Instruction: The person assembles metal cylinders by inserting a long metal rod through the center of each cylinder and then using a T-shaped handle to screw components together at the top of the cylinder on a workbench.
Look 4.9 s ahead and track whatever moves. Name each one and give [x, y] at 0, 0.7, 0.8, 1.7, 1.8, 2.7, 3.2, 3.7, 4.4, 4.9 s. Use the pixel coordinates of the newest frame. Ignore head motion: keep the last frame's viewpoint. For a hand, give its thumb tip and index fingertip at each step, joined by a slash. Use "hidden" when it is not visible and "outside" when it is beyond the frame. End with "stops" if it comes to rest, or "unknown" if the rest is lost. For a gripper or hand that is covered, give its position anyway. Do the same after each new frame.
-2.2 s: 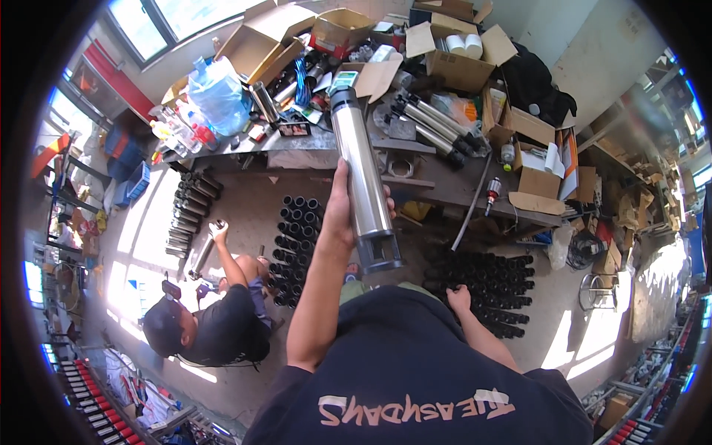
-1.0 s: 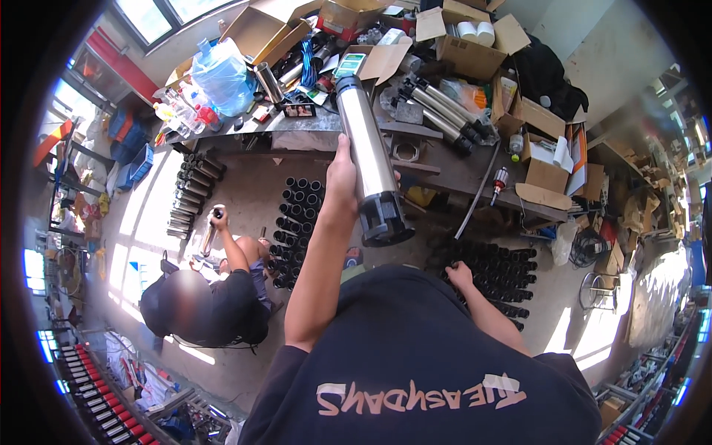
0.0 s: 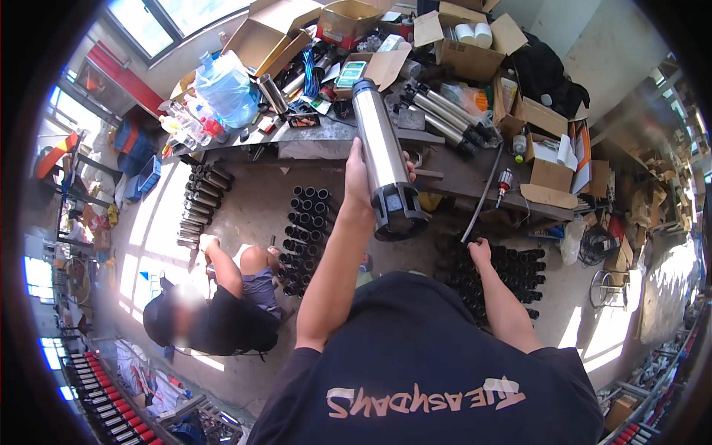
steel cylinder with black end caps: [383, 154] [383, 147] [379, 150] [390, 267] [384, 265] [460, 266] hidden hidden hidden hidden
steel cylinder with black end caps: hidden hidden hidden hidden hidden [323, 288] [345, 284] [382, 114] [408, 105] [415, 114]
long metal rod: [484, 195] [484, 195] [483, 191] [476, 192] [476, 192] [476, 192] [485, 189] [504, 182] [492, 178] [491, 169]
left hand: [360, 138]/[400, 142] [355, 149]/[406, 155] [351, 149]/[404, 154] [380, 284]/[369, 262] [363, 288]/[348, 276] [323, 297]/[314, 303] [307, 310]/[305, 314] [396, 109]/[385, 97] [433, 90]/[395, 83] [431, 115]/[418, 101]
right hand: [469, 246]/[478, 240] [469, 223]/[473, 223] [466, 221]/[471, 224] [400, 263]/[408, 253] [400, 263]/[410, 256] [463, 264]/[473, 263] [488, 226]/[473, 231] [486, 232]/[479, 249] [487, 269]/[487, 285] [497, 265]/[499, 281]

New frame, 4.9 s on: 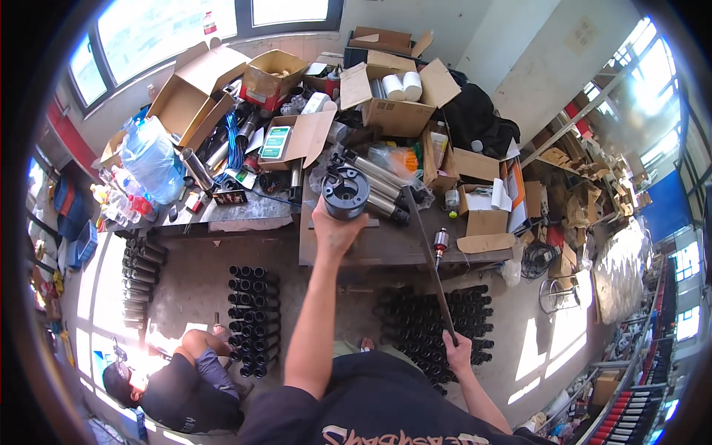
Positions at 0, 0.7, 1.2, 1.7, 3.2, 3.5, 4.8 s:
steel cylinder with black end caps: [345, 206] [339, 215] [372, 219] [402, 224] [330, 214] [355, 208] [374, 240]
long metal rod: [432, 265] [335, 303] [389, 187] [412, 140] [391, 217] [408, 207] [427, 295]
left hand: [364, 212]/[348, 197] [354, 214]/[347, 184] [404, 178]/[411, 174] [354, 238]/[345, 250] [299, 161]/[292, 159] [342, 199]/[364, 218] [358, 279]/[411, 257]
right hand: [446, 332]/[450, 345] [414, 376]/[424, 316] [217, 315]/[211, 308] [426, 90]/[433, 92] [538, 250]/[530, 268] [533, 237]/[526, 253] [446, 324]/[435, 319]

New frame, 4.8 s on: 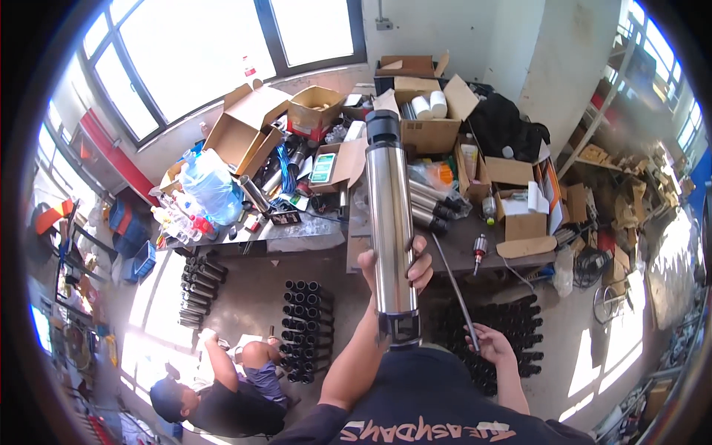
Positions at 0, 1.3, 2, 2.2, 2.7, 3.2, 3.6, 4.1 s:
steel cylinder with black end caps: [390, 228] [366, 249] [362, 242] [362, 239] [360, 254] [350, 255] [359, 254] [368, 255]
left hand: [370, 252]/[414, 235] [349, 245]/[381, 241] [350, 233]/[379, 243] [343, 234]/[363, 228] [338, 244]/[373, 248] [328, 250]/[364, 247] [341, 242]/[374, 250] [354, 272]/[388, 249]
right hand: [485, 326]/[475, 322] [457, 338]/[454, 346] [455, 340]/[452, 346] [455, 340]/[452, 347] [457, 339]/[456, 345] [462, 336]/[464, 350] [462, 338]/[464, 352] [461, 335]/[460, 347]

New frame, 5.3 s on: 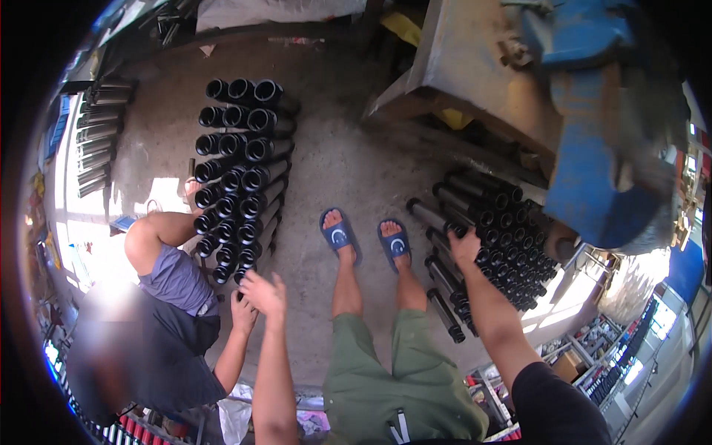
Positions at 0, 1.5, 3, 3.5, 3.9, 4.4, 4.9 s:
right hand: [449, 232]/[466, 230] [578, 219]/[564, 239] unknown

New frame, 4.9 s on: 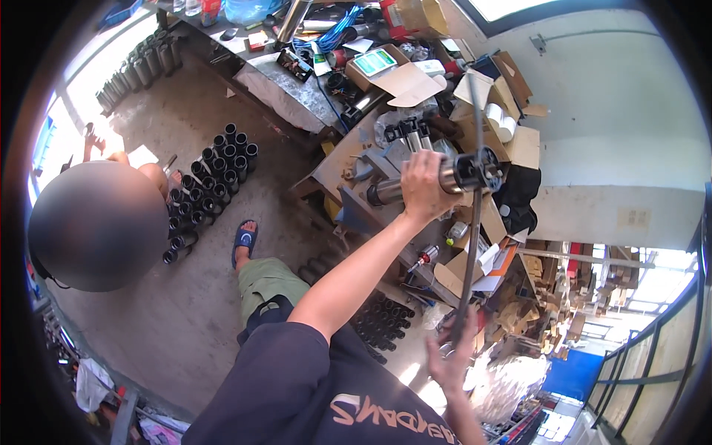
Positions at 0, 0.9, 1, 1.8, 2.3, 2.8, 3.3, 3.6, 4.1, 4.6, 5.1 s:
steel cylinder with black end caps: [432, 181] [440, 202] [434, 192] [438, 173] [427, 173] [421, 221] [484, 240] [418, 221] [416, 211] [389, 200] [385, 193]
long metal rod: [476, 211] [508, 194] [480, 194] [475, 175] [466, 179] [460, 281] [412, 254] [421, 245] [417, 252] [417, 253] [407, 251]
left hand: [457, 187]/[443, 159] [454, 204]/[439, 231] [431, 190]/[426, 207] [418, 74]/[399, 70] [433, 75]/[424, 57] [430, 196]/[442, 211] [482, 257]/[483, 246] [411, 198]/[430, 228] [407, 177]/[436, 216] [370, 175]/[406, 205] [366, 171]/[390, 202]
right hand: [435, 331]/[467, 307] [509, 144]/[512, 144] [507, 139]/[508, 145] [516, 227]/[506, 238] [498, 258]/[483, 270] [455, 331]/[445, 336] [374, 284]/[354, 294] [385, 267]/[366, 277] [381, 272]/[361, 279] [382, 270]/[367, 280] [372, 264]/[364, 264]

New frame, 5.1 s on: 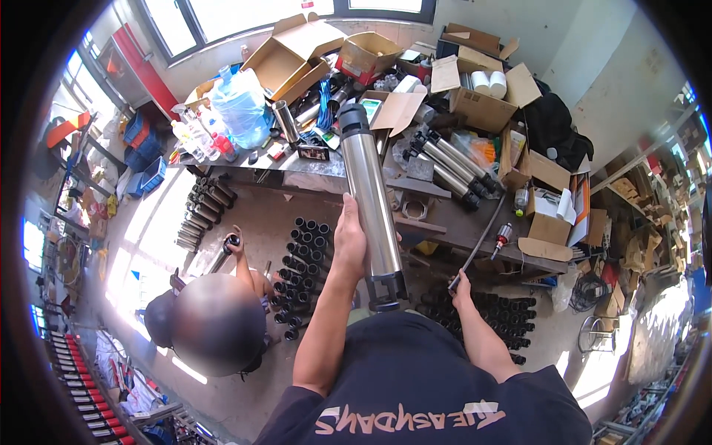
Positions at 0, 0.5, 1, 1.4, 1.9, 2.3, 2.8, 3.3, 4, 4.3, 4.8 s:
steel cylinder with black end caps: [370, 202] [364, 205] [373, 226] [380, 288] [454, 326] [488, 377] [498, 348] [434, 302] [440, 286] hidden hidden
steel cylinder with black end caps: hidden hidden hidden hidden hidden hidden hidden [441, 236] [295, 330] [314, 333] [313, 291]
left hand: [344, 197]/[382, 207] [336, 202]/[383, 203] [390, 257]/[383, 234] [332, 292]/[329, 258] [242, 442]/outside [545, 399]/[564, 395] [632, 330]/[639, 326] [445, 254]/[446, 242] [301, 348]/[288, 347] [318, 341]/[314, 348] [332, 317]/[318, 284]
right hand: [459, 270]/[454, 274] [465, 302]/[463, 307] [453, 264]/[456, 258] [397, 292]/[406, 268] [455, 336]/[472, 330] [489, 379]/[504, 380] [495, 357]/[510, 356] [439, 309]/[452, 305] [449, 286]/[463, 280] [469, 294]/[469, 297] [466, 267]/[456, 277]

